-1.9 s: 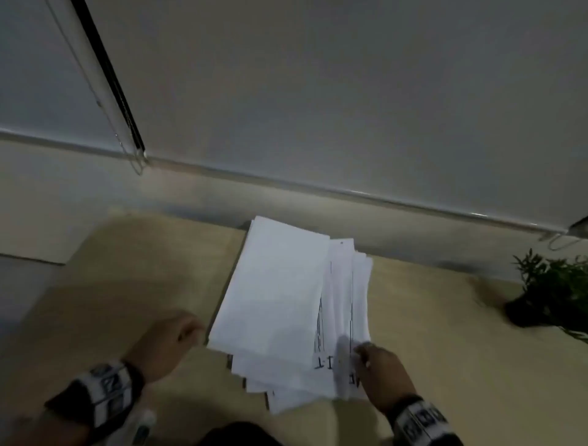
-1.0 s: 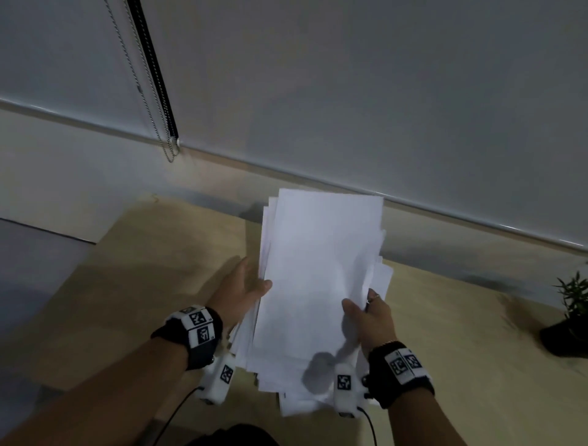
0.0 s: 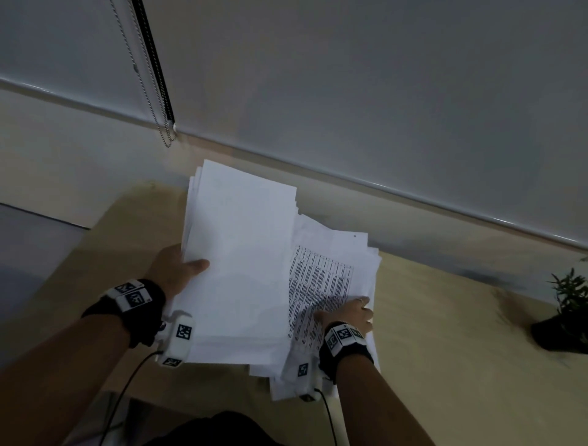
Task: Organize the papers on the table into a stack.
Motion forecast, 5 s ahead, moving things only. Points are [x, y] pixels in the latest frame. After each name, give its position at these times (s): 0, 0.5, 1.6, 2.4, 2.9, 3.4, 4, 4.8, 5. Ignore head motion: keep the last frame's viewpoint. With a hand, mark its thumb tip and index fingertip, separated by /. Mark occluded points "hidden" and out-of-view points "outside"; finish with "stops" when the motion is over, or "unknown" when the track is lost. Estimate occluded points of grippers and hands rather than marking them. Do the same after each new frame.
stack of white papers: [239, 265] [234, 281] [246, 283] [220, 266] [222, 277] [236, 280] [279, 309] [296, 184] [287, 249]
left hand: [210, 262]/[206, 256] [209, 273]/[204, 264] [219, 270]/[207, 251] [190, 262]/[186, 248] [196, 270]/[194, 258] [212, 276]/[208, 265] [236, 275]/[222, 274] [220, 219]/[224, 198] [240, 242]/[226, 212]
right hand: [317, 311]/[371, 299] [354, 294]/[366, 292] [312, 301]/[360, 300] [312, 307]/[364, 289] [335, 306]/[352, 307] [423, 253]/[434, 254] [327, 304]/[337, 284] [333, 235]/[340, 225] [314, 250]/[328, 238]

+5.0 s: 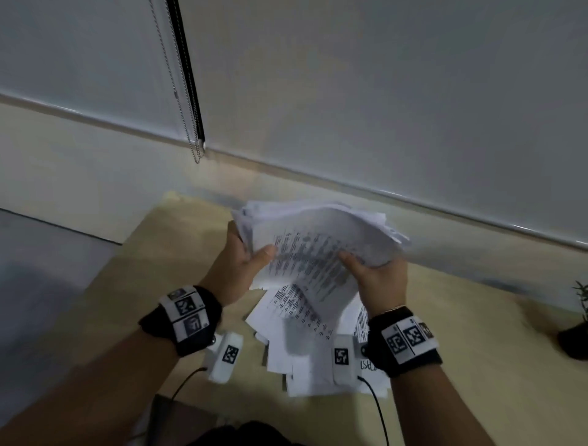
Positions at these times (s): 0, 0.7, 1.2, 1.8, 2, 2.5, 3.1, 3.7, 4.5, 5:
stack of white papers: [314, 253] [300, 241] [251, 257] [236, 257] [235, 255] [241, 265] [235, 265] [257, 294] [285, 308] [304, 195]
left hand: [271, 246]/[257, 219] [263, 243]/[260, 252] [222, 256]/[219, 257] [210, 254]/[208, 253] [208, 252]/[206, 251] [214, 262]/[213, 264] [206, 262]/[205, 260] [233, 286]/[223, 290] [256, 295]/[236, 281] [249, 233]/[249, 221]
right hand: [340, 254]/[352, 242] [331, 296]/[369, 292] [321, 302]/[362, 302] [335, 314]/[374, 301] [341, 314]/[372, 300] [359, 308]/[369, 301] [332, 320]/[363, 311] [423, 264]/[433, 268] [316, 312]/[330, 304] [337, 237]/[341, 238]

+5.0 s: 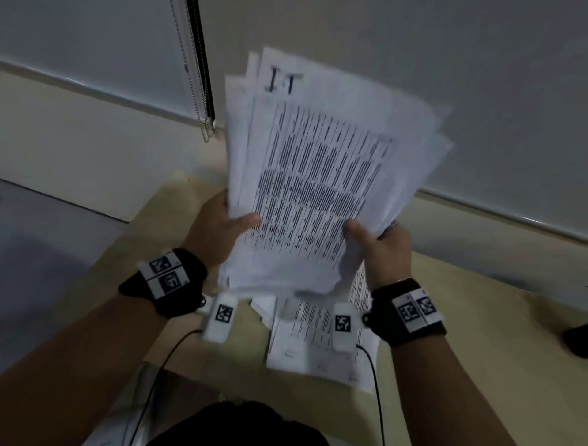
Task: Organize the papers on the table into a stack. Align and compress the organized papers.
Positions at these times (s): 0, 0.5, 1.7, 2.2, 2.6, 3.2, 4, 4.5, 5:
stack of white papers: [317, 179] [311, 234] [238, 258] [253, 271] [260, 288] [296, 316] [294, 309] [286, 281] [305, 225]
left hand: [259, 216]/[259, 203] [279, 240]/[276, 221] [216, 250]/[210, 255] [231, 262]/[222, 263] [253, 273]/[225, 274] [256, 274]/[254, 283] [267, 272]/[250, 283] [250, 265]/[250, 241] [269, 228]/[269, 201]
right hand: [349, 223]/[353, 225] [332, 237]/[345, 229] [358, 304]/[373, 299] [372, 310]/[380, 313] [436, 249]/[441, 260] [343, 302]/[351, 307] [316, 311]/[344, 297] [322, 278]/[354, 267] [337, 242]/[354, 222]

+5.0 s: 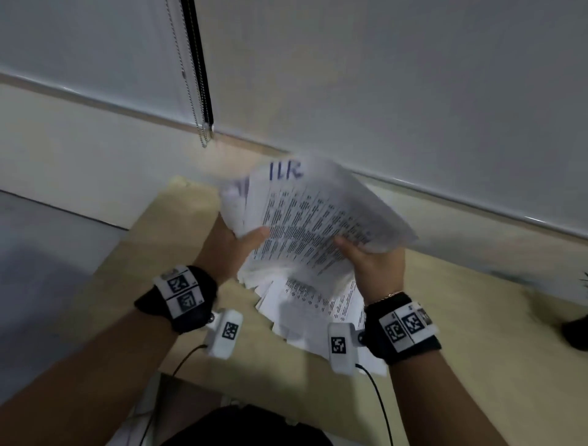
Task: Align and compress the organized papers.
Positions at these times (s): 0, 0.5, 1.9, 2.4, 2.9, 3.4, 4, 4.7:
stack of white papers: [305, 225] [306, 229] [239, 230] [233, 228] [258, 267] [293, 292] [281, 292] [263, 292]
left hand: [269, 229]/[268, 202] [255, 177]/[234, 143] [212, 230]/[209, 229] [207, 227]/[205, 222] [235, 261]/[232, 256] [242, 263]/[243, 280] [246, 279]/[238, 270] [225, 278]/[218, 269]
right hand: [336, 241]/[353, 221] [358, 209]/[383, 191] [320, 294]/[347, 299] [343, 304]/[389, 298] [408, 275]/[416, 282] [342, 291]/[350, 284] [349, 300]/[374, 304] [396, 272]/[400, 280]

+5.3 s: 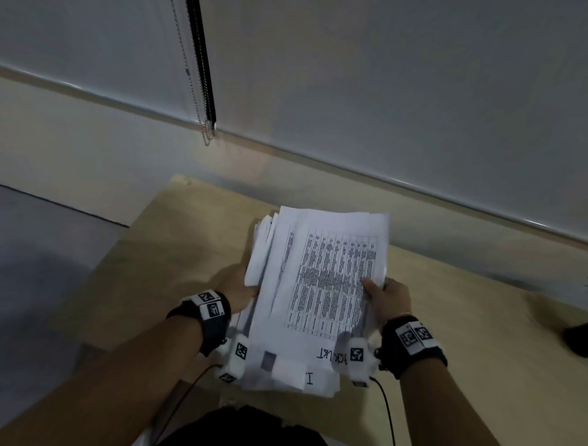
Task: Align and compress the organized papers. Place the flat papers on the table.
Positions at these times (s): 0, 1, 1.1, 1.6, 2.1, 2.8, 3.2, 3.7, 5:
stack of white papers: [311, 296] [300, 298] [304, 287] [337, 218] [335, 247] [334, 245] [332, 241] stops
left hand: [266, 285]/[263, 280] [270, 279]/[264, 268] [274, 271]/[273, 259] [287, 231]/[279, 199] [294, 189]/[287, 158] [290, 172]/[292, 172] [288, 172]/[296, 174] [284, 166]/[295, 167] [278, 176]/[286, 163]
right hand: [363, 279]/[366, 293] [320, 303]/[343, 295] [323, 294]/[359, 280] [361, 249]/[369, 243] [390, 213]/[407, 202] [406, 209]/[402, 209] [402, 208]/[400, 211] [416, 217]/[418, 208] [410, 210]/[435, 199]

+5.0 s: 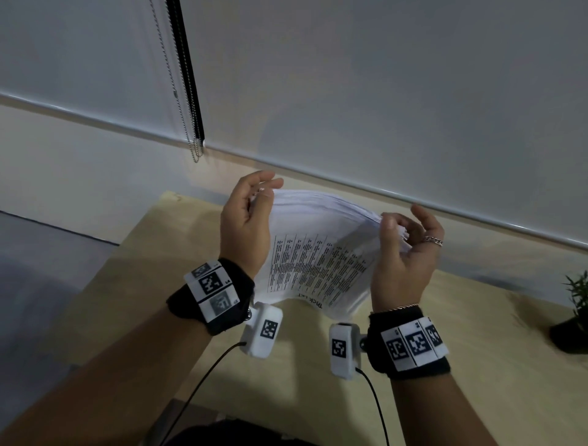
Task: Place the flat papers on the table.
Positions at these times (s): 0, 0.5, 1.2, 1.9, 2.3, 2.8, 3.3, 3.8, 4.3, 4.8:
stack of white papers: [318, 251] [316, 253] [319, 250] [318, 253] [317, 252] [303, 207] [325, 216] [326, 232] [318, 248] [325, 251]
left hand: [264, 191]/[271, 179] [270, 199]/[269, 181] [284, 207]/[269, 181] [293, 227]/[279, 215] [295, 226]/[267, 185] [255, 177]/[251, 167] [253, 239]/[237, 231] [282, 191]/[280, 173] [263, 198]/[277, 195] [278, 192]/[282, 175]
right hand: [389, 219]/[412, 208] [385, 223]/[399, 217] [413, 226]/[405, 215] [357, 240]/[371, 231] [353, 237]/[361, 226] [351, 236]/[427, 222] [386, 226]/[391, 215] [390, 226]/[394, 214] [380, 233]/[385, 222] [404, 225]/[408, 218]

